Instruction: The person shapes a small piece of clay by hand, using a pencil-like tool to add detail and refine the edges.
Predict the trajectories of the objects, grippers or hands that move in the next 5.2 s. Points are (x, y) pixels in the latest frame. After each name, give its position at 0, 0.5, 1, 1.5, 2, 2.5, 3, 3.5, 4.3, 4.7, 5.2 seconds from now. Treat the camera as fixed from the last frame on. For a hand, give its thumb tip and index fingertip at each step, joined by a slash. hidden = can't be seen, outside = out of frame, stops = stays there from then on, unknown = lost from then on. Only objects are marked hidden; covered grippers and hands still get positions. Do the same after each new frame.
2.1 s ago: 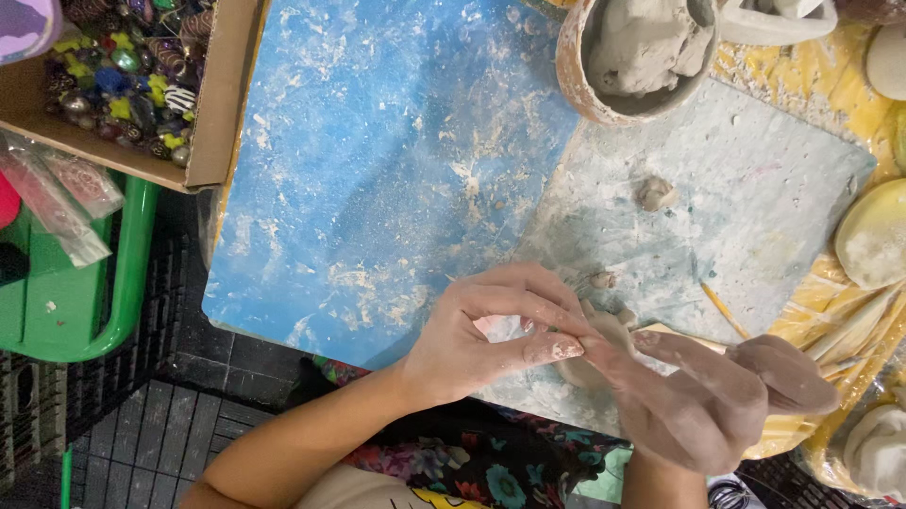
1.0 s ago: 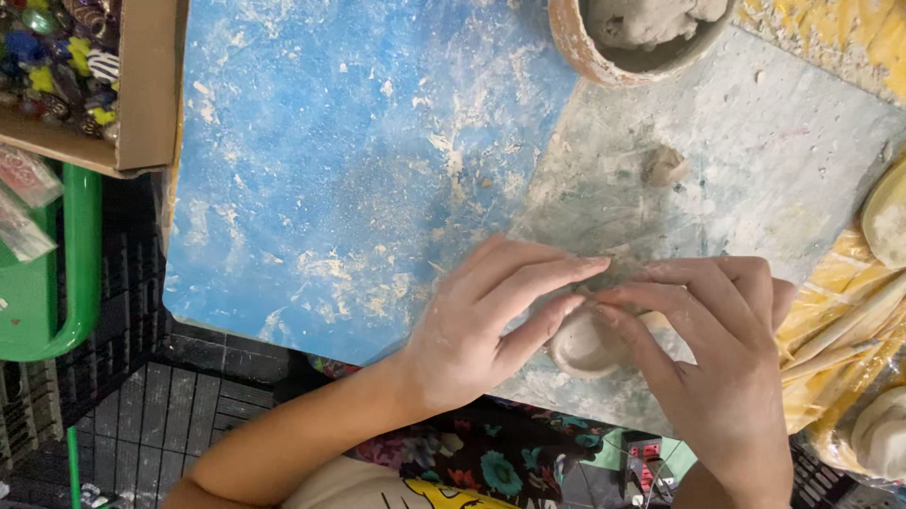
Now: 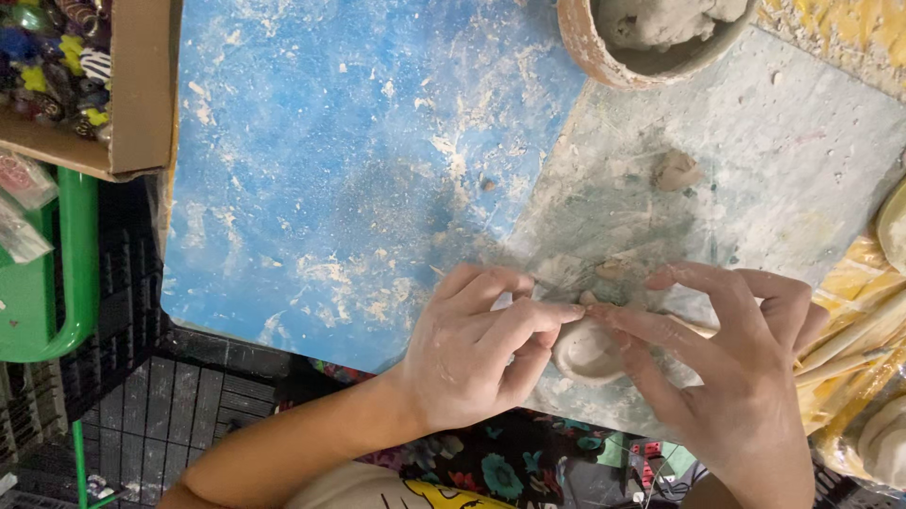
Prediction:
thin yellow pencil-like tool: (775, 317) (775, 317) (775, 317) (775, 317) (775, 317) (775, 317) (798, 328) (734, 354) (613, 359) (611, 354) (648, 334)
left hand: (552, 330)/(569, 314) (561, 333)/(573, 320) (559, 326)/(575, 320) (542, 320)/(570, 314) (541, 318)/(562, 307) (540, 331)/(578, 294) (567, 311)/(596, 282) (581, 317)/(602, 301) (580, 314)/(574, 302) (586, 310)/(577, 300) (576, 310)/(567, 300)
right hand: (620, 346)/(612, 313) (636, 343)/(634, 311) (611, 329)/(620, 310) (614, 321)/(620, 305) (620, 317)/(621, 297) (743, 303)/(755, 296) (776, 338)/(800, 335) (733, 357)/(742, 351) (631, 350)/(662, 348) (623, 342)/(654, 340) (679, 335)/(693, 330)

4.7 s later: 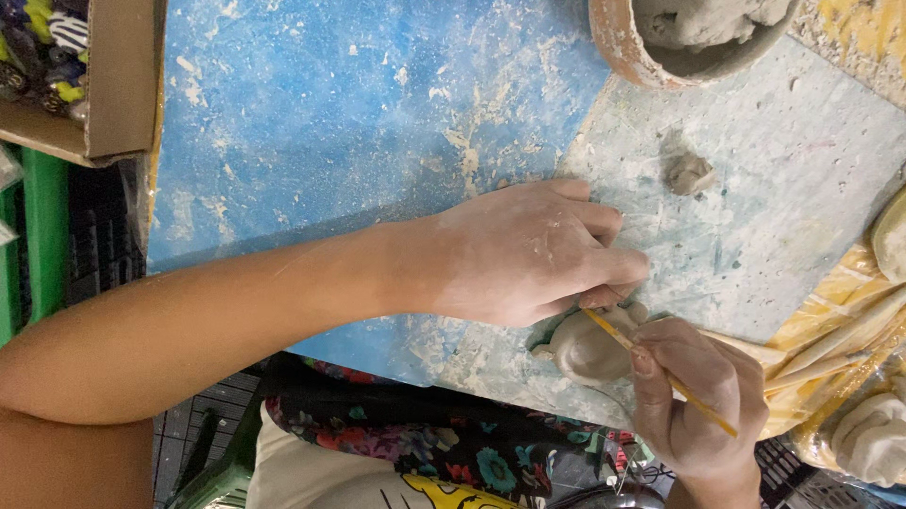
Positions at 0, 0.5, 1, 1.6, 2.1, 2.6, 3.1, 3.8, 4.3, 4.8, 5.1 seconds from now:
thin yellow pencil-like tool: (661, 372) (689, 348) (695, 333) (677, 354) (587, 402) (710, 343) (699, 314) (707, 312) (715, 331) (702, 317) (717, 355)
left hand: (599, 308)/(593, 299) (589, 308)/(582, 299) (583, 313)/(574, 301) (588, 310)/(581, 300) (613, 313)/(593, 298) (586, 306)/(584, 299) (594, 313)/(588, 297) (588, 309)/(585, 294) (579, 316)/(576, 298) (574, 320)/(580, 302) (572, 314)/(586, 300)
right hand: (633, 341)/(667, 341) (687, 334)/(702, 329) (714, 318)/(714, 320) (678, 340)/(697, 335) (567, 378)/(586, 378) (731, 335)/(727, 338) (722, 301)/(714, 301) (732, 297)/(724, 300) (733, 317)/(745, 318) (728, 298)/(728, 305) (718, 336)/(710, 344)

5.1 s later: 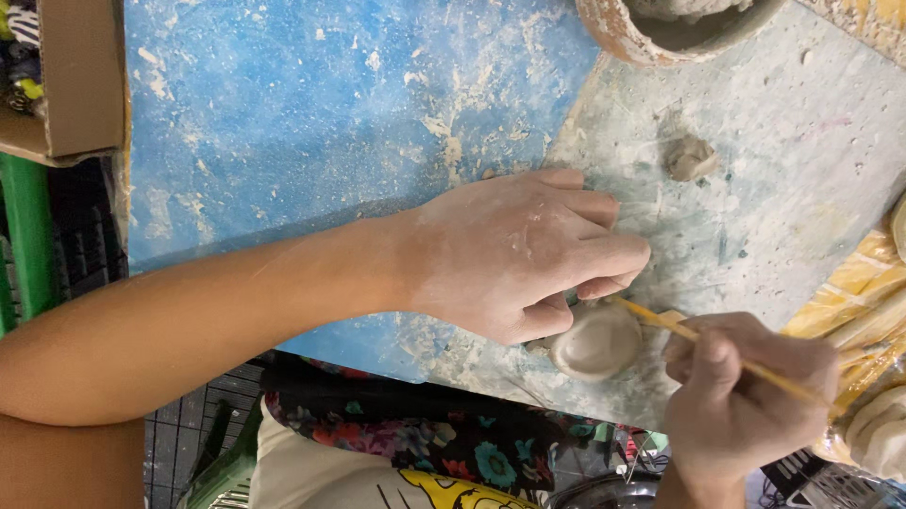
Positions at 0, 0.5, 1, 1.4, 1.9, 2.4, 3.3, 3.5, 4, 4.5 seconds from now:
thin yellow pencil-like tool: (719, 349) (629, 386) (610, 403) (680, 419) (699, 399) (713, 343) (686, 371) (713, 374) (722, 316) (701, 301)
left hand: (566, 309)/(580, 294) (571, 330)/(573, 300) (558, 326)/(567, 307) (558, 330)/(611, 296) (558, 328)/(618, 288) (592, 307)/(597, 297) (603, 311)/(600, 293) (612, 311)/(606, 293) (586, 293)/(586, 296) (585, 299)/(594, 292)
right hand: (720, 330)/(713, 337) (580, 359)/(638, 360) (554, 404)/(616, 391) (674, 413)/(714, 408) (697, 397)/(726, 382) (722, 330)/(742, 334) (679, 354)/(694, 345) (711, 344)/(696, 337) (740, 300)/(745, 298) (714, 286)/(710, 284)

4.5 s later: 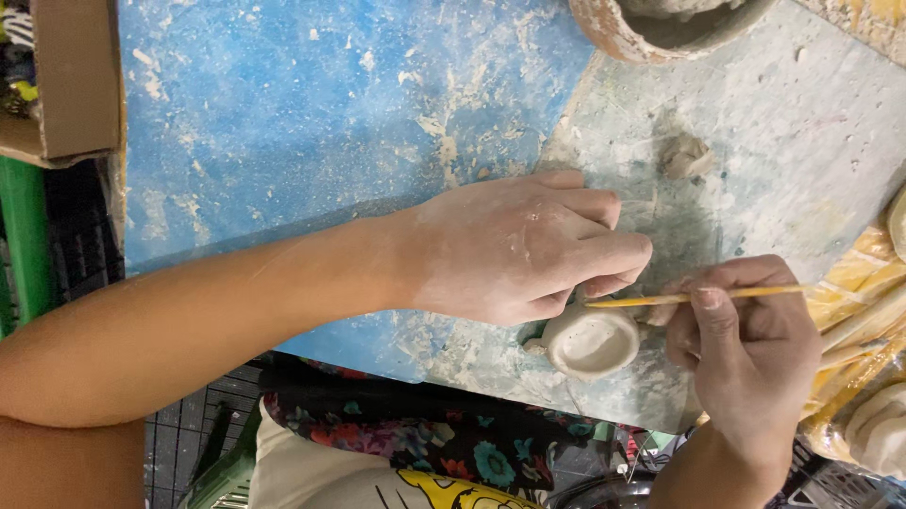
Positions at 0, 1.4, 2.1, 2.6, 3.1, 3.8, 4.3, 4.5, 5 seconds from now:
thin yellow pencil-like tool: (699, 296) (658, 363) (652, 366) (659, 361) (688, 400) (700, 376) (707, 377) (716, 381) (644, 368)
left hand: (583, 294)/(592, 287) (592, 295)/(599, 278) (596, 299)/(622, 278) (591, 307)/(583, 283) (578, 301)/(570, 282) (587, 300)/(569, 292) (587, 289)/(611, 294) (596, 287)/(611, 294) (567, 267)/(612, 280)
right hand: (713, 281)/(709, 278) (632, 328)/(668, 338) (635, 339)/(670, 344) (642, 338)/(670, 337) (660, 355)/(668, 364) (705, 380)/(723, 363) (703, 372)/(710, 351) (716, 380)/(725, 358) (632, 351)/(658, 349)

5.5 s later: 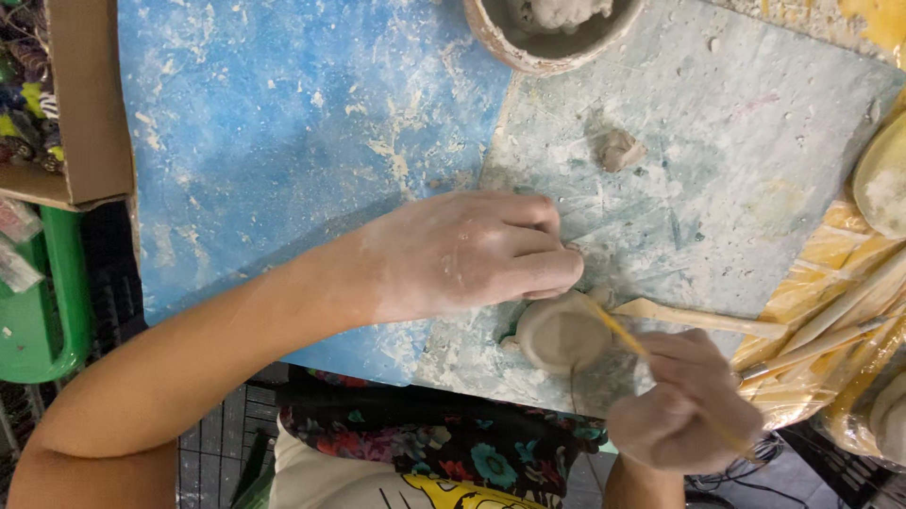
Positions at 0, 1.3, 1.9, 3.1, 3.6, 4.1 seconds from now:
thin yellow pencil-like tool: (668, 375) (715, 378) (717, 379) (706, 370) (703, 361) (713, 364)
small clay scrap: hidden (571, 247) (571, 247) hidden hidden (584, 267)
left hand: (542, 272)/(558, 281) (478, 361)/(475, 343) (480, 348)/(515, 327) (550, 284)/(583, 278) (621, 272)/(664, 268) (596, 269)/(616, 252)
right hand: (682, 396)/(698, 371) (754, 383)/(735, 374) (755, 385)/(737, 373) (747, 392)/(751, 376) (732, 375)/(747, 377) (748, 396)/(745, 382)

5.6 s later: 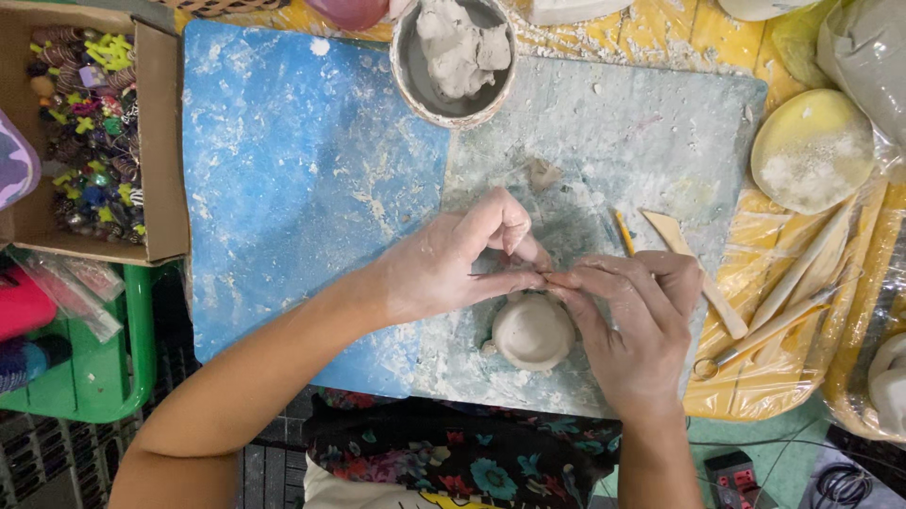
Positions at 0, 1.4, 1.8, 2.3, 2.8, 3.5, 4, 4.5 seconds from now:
left hand: (533, 280)/(506, 239) (526, 272)/(567, 238) (528, 264)/(570, 236) (531, 250)/(577, 228) (532, 252)/(576, 231) (531, 255)/(569, 230) (528, 251)/(567, 227) (547, 296)/(570, 248)
right hand: (553, 287)/(570, 275) (575, 302)/(605, 305) (642, 285)/(642, 277) (638, 277)/(654, 276) (633, 280)/(653, 281) (618, 305)/(649, 298) (603, 313)/(655, 315) (680, 293)/(657, 290)

